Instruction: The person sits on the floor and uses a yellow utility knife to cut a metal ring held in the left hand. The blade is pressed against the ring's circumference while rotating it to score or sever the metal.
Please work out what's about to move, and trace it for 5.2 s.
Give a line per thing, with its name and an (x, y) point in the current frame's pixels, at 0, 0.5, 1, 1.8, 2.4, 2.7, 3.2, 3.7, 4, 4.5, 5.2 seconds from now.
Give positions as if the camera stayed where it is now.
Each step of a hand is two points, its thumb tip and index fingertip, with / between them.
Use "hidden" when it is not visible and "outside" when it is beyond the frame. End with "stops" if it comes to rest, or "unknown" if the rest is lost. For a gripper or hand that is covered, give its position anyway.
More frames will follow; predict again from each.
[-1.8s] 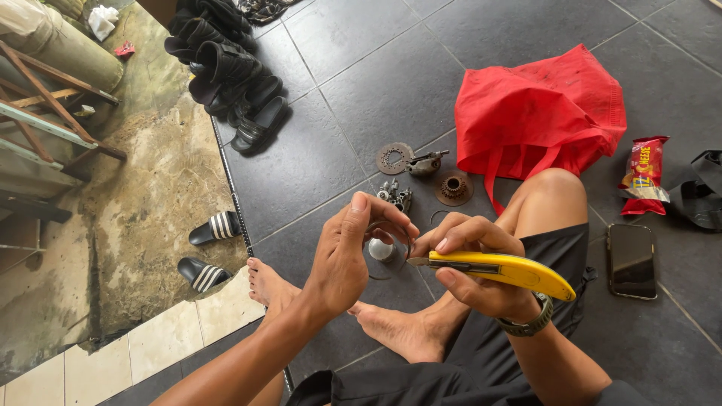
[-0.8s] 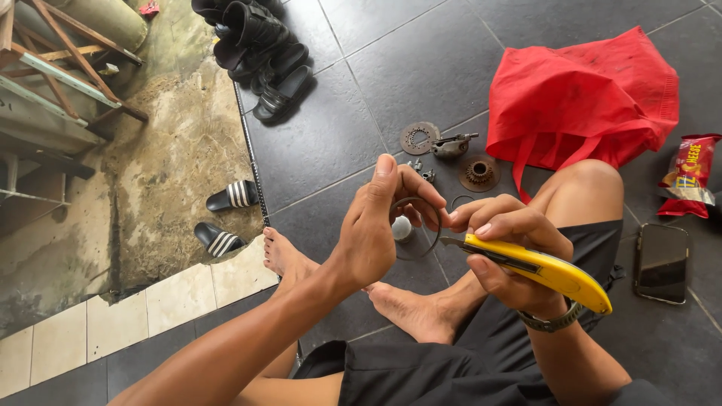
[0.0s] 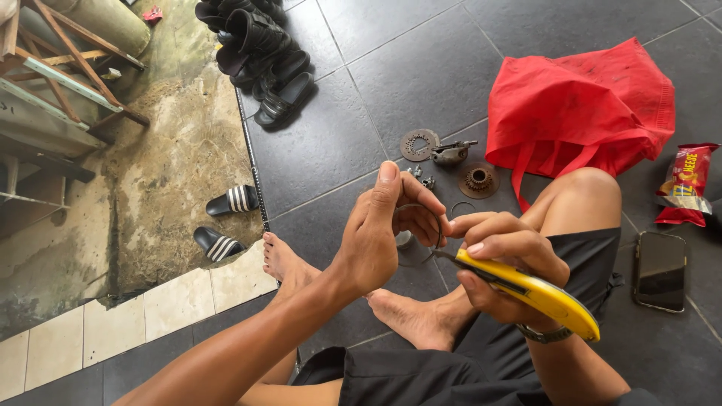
yellow utility knife: (527, 289) (525, 289) (521, 290) (520, 299) (515, 301) (510, 307) stops
right hand: (459, 274)/(474, 255) (459, 276)/(471, 256) (458, 276)/(469, 256) (457, 283)/(469, 262) (450, 280)/(463, 262) (444, 284)/(459, 266) stops

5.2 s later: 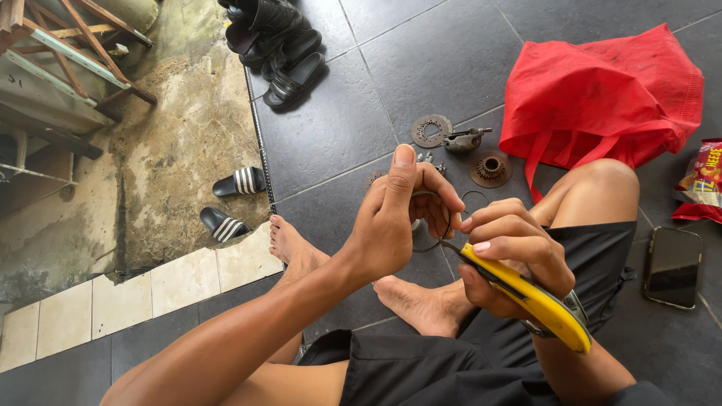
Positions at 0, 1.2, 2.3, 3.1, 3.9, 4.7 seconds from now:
yellow utility knife: (526, 293) (520, 297) (521, 294) (518, 301) (513, 305) (508, 309)
right hand: (459, 267)/(475, 250) (451, 271)/(469, 258) (453, 267)/(471, 253) (449, 274)/(467, 261) (443, 272)/(462, 258) (436, 275)/(460, 265)

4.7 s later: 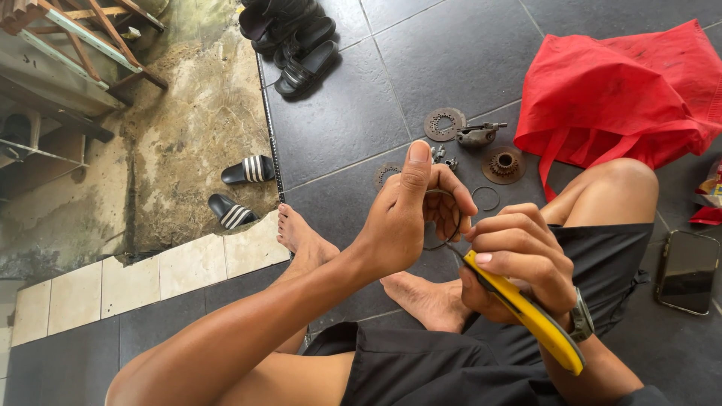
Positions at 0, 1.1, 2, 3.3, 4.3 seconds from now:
yellow utility knife: (523, 307) (525, 307) (540, 290) (544, 276) (542, 275)
thin metal ring: (434, 220) (434, 220) (440, 220) (451, 201) (454, 202)
left hand: (419, 149)/(474, 208) (422, 150)/(476, 211) (437, 207)/(472, 197) (436, 160)/(473, 184) (450, 171)/(476, 183)
right hand: (450, 270)/(475, 261) (452, 269)/(474, 260) (468, 260)/(483, 245) (471, 252)/(487, 230) (474, 250)/(490, 229)

